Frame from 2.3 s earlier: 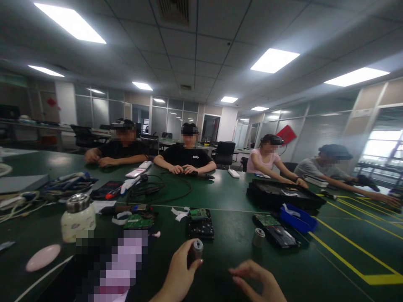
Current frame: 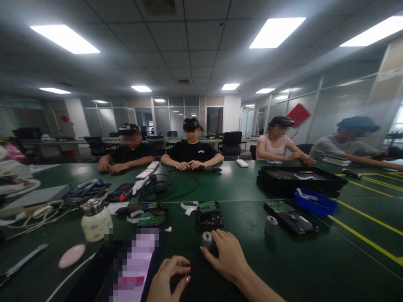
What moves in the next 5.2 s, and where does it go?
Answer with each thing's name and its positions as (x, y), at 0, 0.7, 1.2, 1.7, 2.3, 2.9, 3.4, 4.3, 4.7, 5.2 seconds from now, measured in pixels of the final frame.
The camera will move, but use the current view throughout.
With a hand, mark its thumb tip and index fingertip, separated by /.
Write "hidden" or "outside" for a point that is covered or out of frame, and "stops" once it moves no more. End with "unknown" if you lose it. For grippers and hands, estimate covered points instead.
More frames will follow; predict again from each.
left hand: (186, 277)/(189, 266) (207, 233)/(206, 232) (208, 235)/(205, 226) (208, 236)/(207, 224) (192, 228)/(191, 229) (192, 228)/(190, 229) (209, 234)/(206, 231) (209, 233)/(208, 230) (207, 233)/(208, 227) (208, 234)/(204, 212)

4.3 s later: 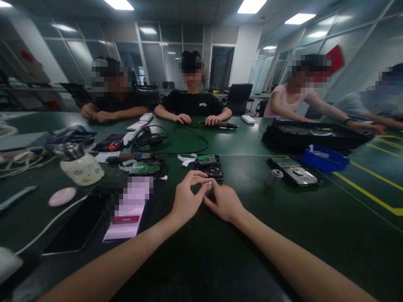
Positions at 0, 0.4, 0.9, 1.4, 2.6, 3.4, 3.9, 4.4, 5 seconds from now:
left hand: (209, 182)/(209, 179) (207, 182)/(209, 176) (209, 183)/(205, 162) (210, 181)/(203, 161) (207, 184)/(205, 177) (210, 182)/(207, 169) (186, 176)/(181, 172) (180, 181)/(173, 171) (203, 180)/(203, 178)

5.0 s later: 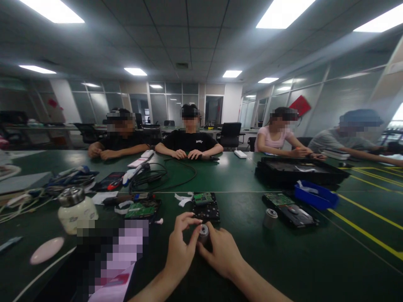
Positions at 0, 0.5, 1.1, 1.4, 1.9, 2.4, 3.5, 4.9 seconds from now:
left hand: (197, 225)/(198, 221) (201, 224)/(199, 219) (204, 227)/(199, 211) (203, 230)/(201, 214) (175, 226)/(175, 223) (197, 223)/(194, 224) (202, 227)/(200, 227) (201, 227)/(203, 219)

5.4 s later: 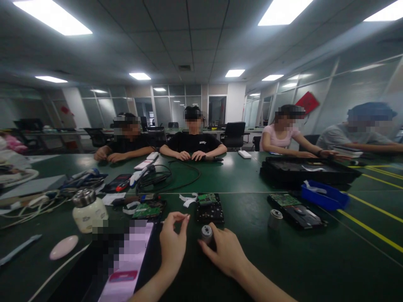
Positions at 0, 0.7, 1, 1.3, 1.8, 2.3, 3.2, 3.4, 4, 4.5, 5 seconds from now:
left hand: (187, 217)/(185, 218) (204, 223)/(199, 223) (205, 226)/(204, 224) (207, 229)/(205, 216) (209, 229)/(207, 219) (176, 228)/(179, 227) (207, 228)/(203, 228) (207, 230)/(206, 228) (206, 233)/(203, 213) (184, 221)/(182, 222) (186, 221)/(183, 220)

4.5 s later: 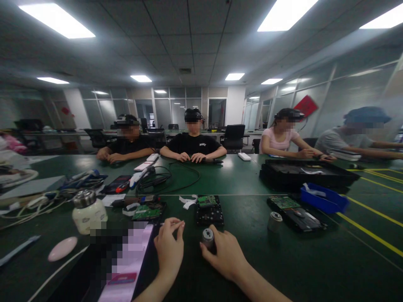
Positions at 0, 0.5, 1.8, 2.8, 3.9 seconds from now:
left hand: (184, 223)/(182, 224) (186, 223)/(183, 221) (209, 231)/(203, 220) (209, 228)/(207, 226) (207, 229)/(203, 227)

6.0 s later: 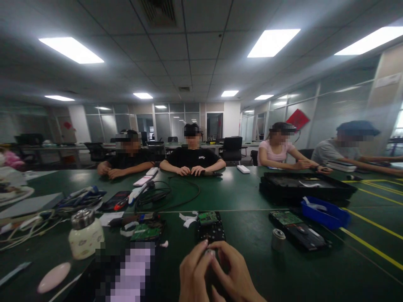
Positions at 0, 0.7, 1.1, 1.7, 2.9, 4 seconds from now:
right hand: (212, 256)/(209, 249) (240, 258)/(236, 255) (240, 262)/(233, 255) (210, 251)/(206, 251) (231, 259)/(229, 254) (205, 250)/(207, 251)

